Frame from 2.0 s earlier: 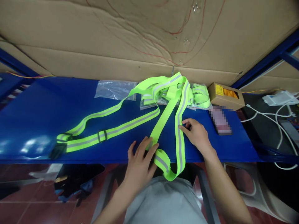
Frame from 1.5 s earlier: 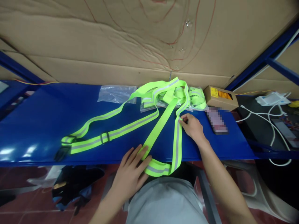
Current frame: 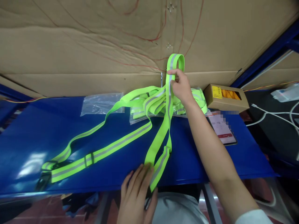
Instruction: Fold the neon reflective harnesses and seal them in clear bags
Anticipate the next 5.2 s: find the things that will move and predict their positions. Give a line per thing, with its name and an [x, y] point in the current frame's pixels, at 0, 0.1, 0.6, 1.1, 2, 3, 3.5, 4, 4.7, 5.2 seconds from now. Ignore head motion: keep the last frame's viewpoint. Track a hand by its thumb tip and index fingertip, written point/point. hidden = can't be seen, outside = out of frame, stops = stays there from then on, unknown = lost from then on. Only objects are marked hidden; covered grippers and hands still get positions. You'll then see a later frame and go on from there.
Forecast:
left hand: [149, 188]/[152, 170] [152, 188]/[156, 169] [158, 187]/[160, 168] [163, 184]/[163, 176] [157, 182]/[165, 170] [170, 188]/[174, 171] [163, 204]/[170, 186] [181, 198]/[183, 181] [148, 101]/[148, 90] [120, 62]/[116, 60]

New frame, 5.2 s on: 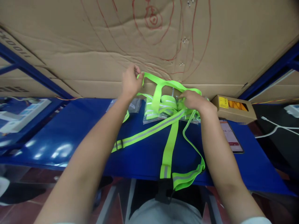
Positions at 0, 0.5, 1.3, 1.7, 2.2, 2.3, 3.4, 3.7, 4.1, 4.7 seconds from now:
neon green reflective strap harness: [171, 118] [167, 122] [167, 122] [169, 119] [172, 115] [172, 115] [149, 117] [149, 115] [152, 121] [157, 119]
left hand: [143, 74]/[140, 73] [126, 64]/[140, 58] [156, 86]/[161, 81] [160, 121]/[165, 115] [155, 112]/[153, 99] [153, 110]/[152, 101] [128, 80]/[128, 64] [120, 75]/[120, 48] [139, 86]/[140, 80] [165, 99]/[157, 79]
right hand: [186, 103]/[177, 102] [176, 85]/[171, 86] [167, 96]/[174, 89] [173, 84]/[182, 78] [199, 58]/[196, 68] [201, 61]/[196, 66] [195, 93]/[191, 78] [196, 82]/[194, 70] [174, 83]/[181, 77] unknown

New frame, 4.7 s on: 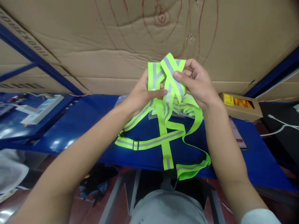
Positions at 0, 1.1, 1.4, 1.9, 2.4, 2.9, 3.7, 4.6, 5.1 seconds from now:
neon green reflective strap harness: [164, 112] [161, 111] [157, 111] [140, 72] [142, 67] [150, 102] [154, 111] [150, 105] [151, 110]
left hand: [172, 93]/[164, 74] [157, 86]/[163, 73] [152, 85]/[157, 72] [90, 62]/[107, 62] [117, 66]/[126, 82] [151, 82]/[154, 87] [150, 97]/[155, 99] [125, 96]/[133, 94] [127, 112]/[127, 119]

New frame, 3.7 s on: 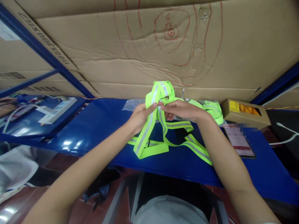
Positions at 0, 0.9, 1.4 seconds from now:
neon green reflective strap harness: [161, 115] [159, 109] [158, 114]
left hand: [158, 102]/[162, 104] [138, 101]/[144, 99] [138, 115]/[137, 121]
right hand: [159, 110]/[166, 117] [167, 107]/[165, 107] [169, 111]/[165, 109]

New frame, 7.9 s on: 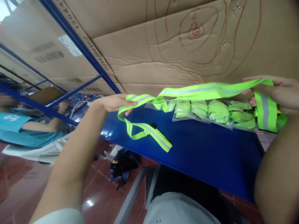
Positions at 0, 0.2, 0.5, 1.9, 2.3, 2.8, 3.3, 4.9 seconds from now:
neon green reflective strap harness: [178, 95] [178, 99] [174, 108] [171, 105] [175, 116] [175, 114] [173, 116] [159, 103]
left hand: [139, 106]/[136, 111] [139, 105]/[136, 112] [143, 105]/[148, 106] [158, 81]/[163, 80] [173, 85]/[182, 94] [175, 85]/[185, 94] [179, 95]/[188, 100] [137, 67]/[145, 71]
right hand: [248, 86]/[242, 83] [246, 97]/[237, 94] unknown

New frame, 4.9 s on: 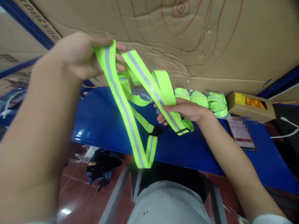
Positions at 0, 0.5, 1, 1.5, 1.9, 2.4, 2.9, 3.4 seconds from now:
neon green reflective strap harness: [140, 93] [148, 105] [149, 105] [152, 105] [150, 108] [154, 111] [153, 111] [151, 112]
left hand: [107, 42]/[120, 51] [127, 61]/[140, 84] unknown
right hand: [162, 109]/[155, 109] [186, 107]/[180, 115] [177, 118]/[176, 117] [179, 112]/[177, 115] [181, 111]/[177, 116] [180, 111]/[172, 124] [184, 109]/[176, 120] [172, 131]/[164, 124]

